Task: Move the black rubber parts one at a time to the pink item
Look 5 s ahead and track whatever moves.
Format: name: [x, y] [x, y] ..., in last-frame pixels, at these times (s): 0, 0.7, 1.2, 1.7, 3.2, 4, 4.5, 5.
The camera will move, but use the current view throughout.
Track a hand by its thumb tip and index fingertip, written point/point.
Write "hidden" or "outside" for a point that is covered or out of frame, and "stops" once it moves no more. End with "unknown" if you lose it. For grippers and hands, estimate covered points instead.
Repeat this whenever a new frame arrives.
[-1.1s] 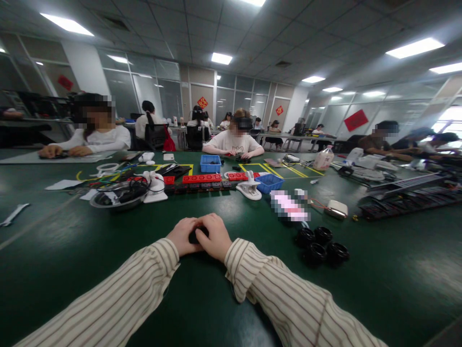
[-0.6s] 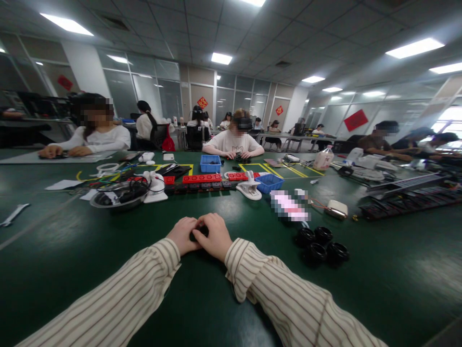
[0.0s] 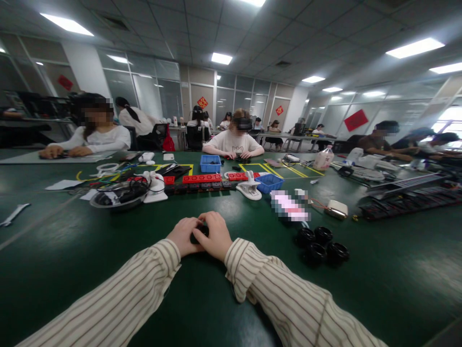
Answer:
right hand: [196, 231]/[198, 223] [197, 234]/[195, 226] [196, 233]/[197, 228] [195, 230]/[198, 224] [197, 233]/[196, 226] [196, 233]/[195, 230] [199, 235]/[196, 236] [195, 230]/[201, 230]

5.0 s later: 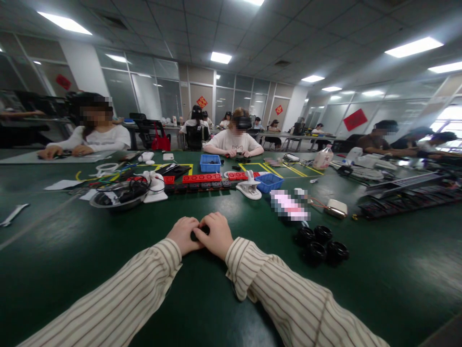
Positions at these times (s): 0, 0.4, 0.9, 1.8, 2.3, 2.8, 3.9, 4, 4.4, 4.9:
right hand: [195, 230]/[201, 230] [199, 236]/[195, 238] [196, 231]/[201, 230] [194, 232]/[202, 231] [195, 234]/[198, 230] [194, 235]/[198, 232] [196, 237]/[194, 235] [194, 236]/[195, 231] [194, 237]/[197, 234] [191, 236]/[198, 230]

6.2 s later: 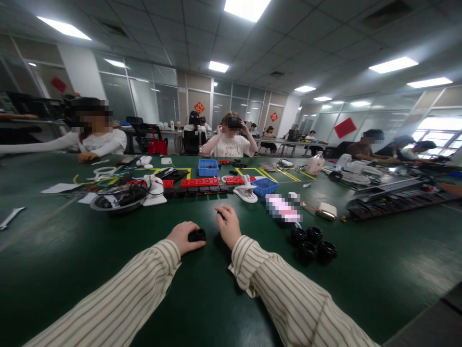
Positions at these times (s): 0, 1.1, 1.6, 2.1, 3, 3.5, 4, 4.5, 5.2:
black threaded cylindrical part: [222, 216] [226, 223] [226, 223] [226, 223] [310, 301] [355, 276] [335, 273] [331, 271] [325, 267]
black ring nut: [197, 235] [270, 317] [338, 281] [325, 275] stops
black round rubber fitting: [297, 236] [297, 236] [297, 236] [297, 236] [297, 236] [297, 236] [297, 236] [297, 236] [272, 236]
left hand: [204, 242]/[199, 235] [198, 254]/[197, 225] unknown
right hand: [218, 215]/[216, 209] [267, 321]/[260, 308] [324, 275]/[334, 264] [227, 236]/[231, 225] [311, 306]/[302, 284] [353, 276]/[355, 266] [328, 271]/[330, 261] [317, 239]/[315, 232] [270, 239]/[272, 242]

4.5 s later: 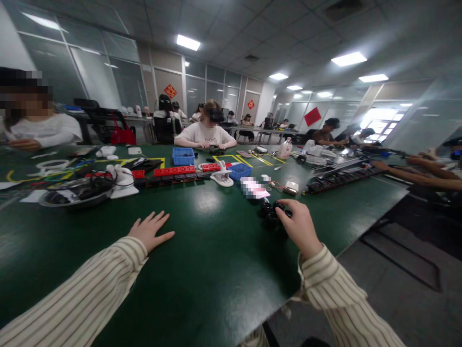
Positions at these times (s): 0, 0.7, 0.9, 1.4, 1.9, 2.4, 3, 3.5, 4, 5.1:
black round rubber fitting: [266, 209] [244, 211] [201, 225] [156, 242] [159, 237] [161, 217] [163, 218] [162, 218] [160, 222] [165, 220]
right hand: [276, 207]/[276, 202] [242, 214]/[244, 216] [201, 228]/[202, 231] [158, 247]/[156, 243] [159, 238]/[156, 230] [155, 218]/[158, 211] [153, 219]/[162, 209] [155, 219]/[162, 211] [162, 220]/[157, 218] [158, 218]/[162, 209]

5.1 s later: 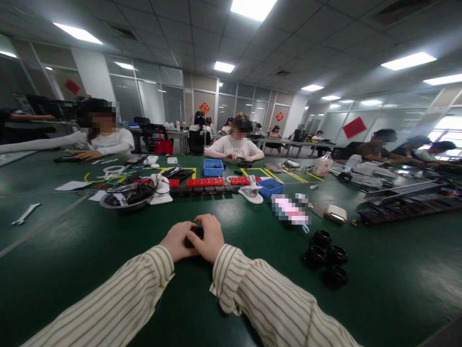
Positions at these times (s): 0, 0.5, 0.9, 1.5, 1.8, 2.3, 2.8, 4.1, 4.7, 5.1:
left hand: [198, 249]/[198, 231] [196, 247]/[198, 235] [201, 249]/[196, 236] [198, 251]/[199, 233] [195, 249]/[198, 237] [196, 248]/[196, 233] [193, 250]/[197, 240] [198, 253]/[198, 230] [194, 251]/[197, 233] [200, 251]/[196, 236]
right hand: [189, 233]/[193, 224] [195, 237]/[189, 236] [190, 234]/[197, 228] [188, 238]/[193, 228] [191, 240]/[192, 237] [187, 237]/[195, 230] [194, 243]/[188, 246] [188, 237]/[195, 226] [193, 239]/[188, 234] [192, 231]/[200, 231]

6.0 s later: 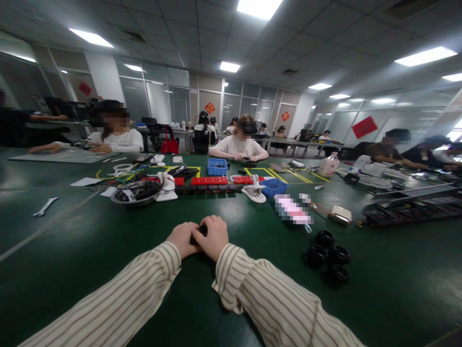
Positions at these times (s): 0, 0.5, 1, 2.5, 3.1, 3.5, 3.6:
right hand: [194, 230]/[200, 228] [200, 232]/[192, 231] [197, 228]/[201, 224] [194, 234]/[196, 231] [191, 233]/[198, 227] [197, 237]/[192, 239] [197, 237]/[192, 237]

